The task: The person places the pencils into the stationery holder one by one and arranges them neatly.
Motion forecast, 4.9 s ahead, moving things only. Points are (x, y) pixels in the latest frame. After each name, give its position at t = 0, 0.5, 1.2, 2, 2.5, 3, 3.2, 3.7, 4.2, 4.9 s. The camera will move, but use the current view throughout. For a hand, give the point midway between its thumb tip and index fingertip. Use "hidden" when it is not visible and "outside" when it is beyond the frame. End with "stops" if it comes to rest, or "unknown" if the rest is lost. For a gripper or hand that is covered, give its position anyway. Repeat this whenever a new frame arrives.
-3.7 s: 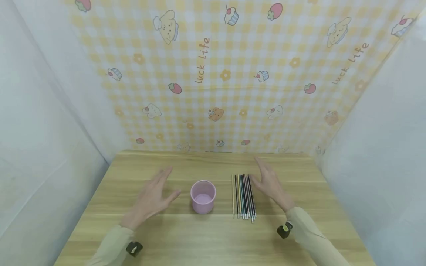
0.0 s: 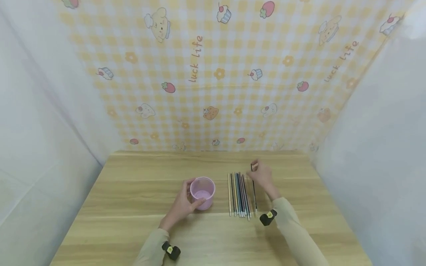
black pencil: (254, 188) (252, 180) (237, 164) (207, 164) (201, 173) (198, 179) stops
right hand: (248, 169) (251, 159) (240, 147) (207, 148) (199, 157) (194, 166) (193, 168) (194, 166) (200, 162) (224, 156)

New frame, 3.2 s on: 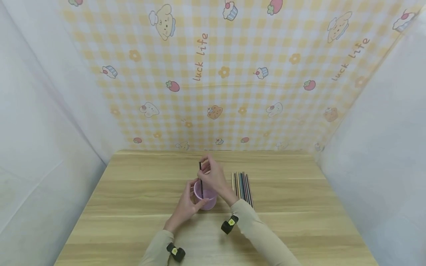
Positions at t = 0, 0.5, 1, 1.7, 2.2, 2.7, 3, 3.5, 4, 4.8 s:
brown pencil: hidden hidden hidden (250, 196) (250, 196) (250, 196) (250, 196) (252, 196) (252, 196) (250, 186)
right hand: (197, 168) (199, 166) (204, 162) (229, 156) (244, 161) (248, 170) (247, 175) (248, 179) (247, 179) (246, 166)

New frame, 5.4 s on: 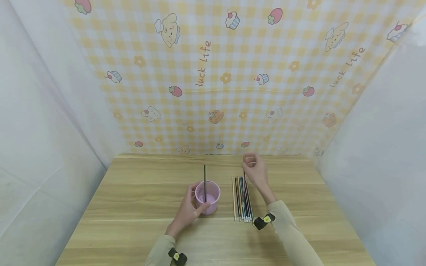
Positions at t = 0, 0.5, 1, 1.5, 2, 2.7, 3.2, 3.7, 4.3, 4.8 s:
brown pencil: (244, 180) (236, 172) (223, 166) (213, 173) (210, 179) (207, 183) stops
right hand: (242, 161) (236, 152) (224, 148) (212, 156) (208, 163) (205, 170) (207, 168) (219, 165) (235, 165) (242, 169)

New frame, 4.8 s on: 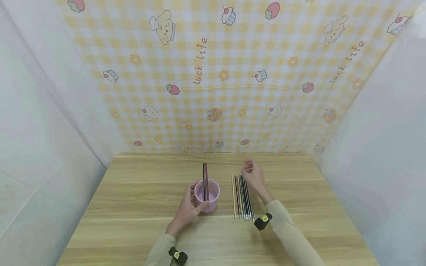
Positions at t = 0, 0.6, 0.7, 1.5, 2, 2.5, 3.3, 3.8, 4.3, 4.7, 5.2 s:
green pencil: (249, 199) (249, 199) (249, 199) (250, 199) (252, 198) (253, 198) (246, 189) (240, 180) (231, 170) (219, 167) (211, 176)
right hand: (241, 167) (246, 175) (246, 177) (246, 183) (245, 183) (244, 181) (243, 169) (239, 159) (234, 150) (222, 148) (210, 158)

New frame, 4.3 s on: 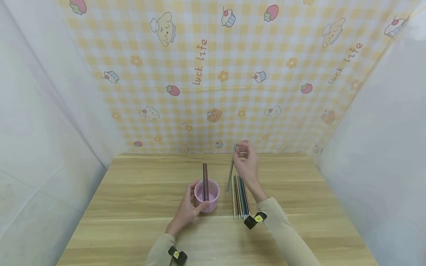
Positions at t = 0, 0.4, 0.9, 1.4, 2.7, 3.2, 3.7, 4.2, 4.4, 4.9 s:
green pencil: (231, 170) (219, 167) (211, 176) (207, 182) stops
right hand: (234, 150) (221, 148) (210, 158) (206, 167) (221, 166) (236, 165) (242, 171) (242, 178) stops

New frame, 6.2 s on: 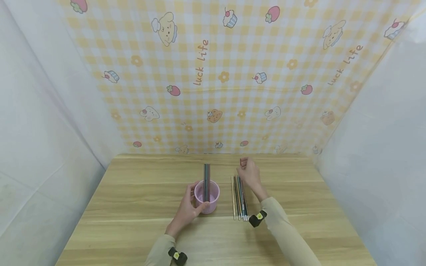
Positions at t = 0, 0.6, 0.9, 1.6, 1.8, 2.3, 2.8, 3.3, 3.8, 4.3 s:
dark red pencil: (240, 185) (233, 176) (229, 172) (217, 171) (216, 174) (213, 180) (211, 183) stops
right hand: (238, 165) (232, 157) (229, 152) (219, 154) (216, 157) (212, 166) (211, 169) (215, 168) (228, 165) (236, 169)

